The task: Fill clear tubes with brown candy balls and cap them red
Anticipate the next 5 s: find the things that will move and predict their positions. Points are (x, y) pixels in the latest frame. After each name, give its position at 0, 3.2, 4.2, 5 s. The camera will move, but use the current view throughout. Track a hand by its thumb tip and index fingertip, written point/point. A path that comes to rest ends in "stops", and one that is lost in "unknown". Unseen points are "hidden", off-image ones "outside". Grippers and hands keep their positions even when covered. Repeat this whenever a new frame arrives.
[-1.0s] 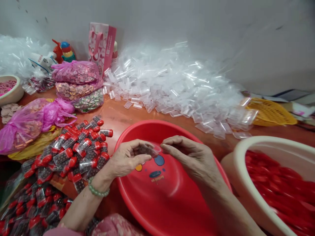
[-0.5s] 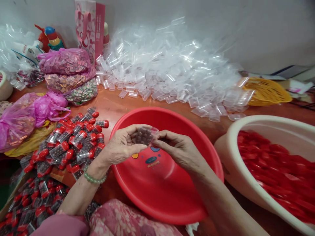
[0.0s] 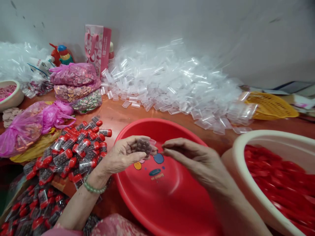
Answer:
clear tube of brown candy balls: (144, 146) (141, 159) (140, 155) (141, 165)
red tube cap: hidden (154, 171) (154, 163) (146, 159)
left hand: (150, 157)/(153, 141) (157, 173)/(150, 153) (156, 163)/(150, 151) (154, 176)/(153, 176)
right hand: (162, 151)/(161, 149) (155, 179)/(151, 183) (153, 166)/(148, 150) (148, 166)/(143, 158)

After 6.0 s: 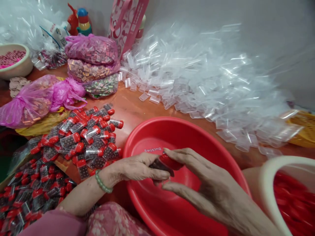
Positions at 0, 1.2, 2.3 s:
clear tube of brown candy balls: (161, 167) (131, 233) hidden
red tube cap: (170, 161) outside hidden
pile of red-capped candy tubes: (81, 138) (81, 138) (89, 146)
left hand: (180, 179)/(170, 177) (127, 183)/(134, 211) (62, 164)/(47, 146)
right hand: (166, 181)/(164, 156) (118, 229)/(120, 202) (89, 181)/(103, 153)

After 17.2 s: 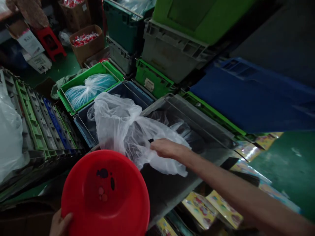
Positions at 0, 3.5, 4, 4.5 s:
red plastic basin: (105, 195) hidden hidden (108, 172)
large translucent plastic candy bag: (138, 134) (132, 124) stops
steel scooping bowl: hidden (98, 113) (110, 121) (139, 141)
right hand: (150, 153)/(152, 154) (107, 111)/(109, 113) unknown

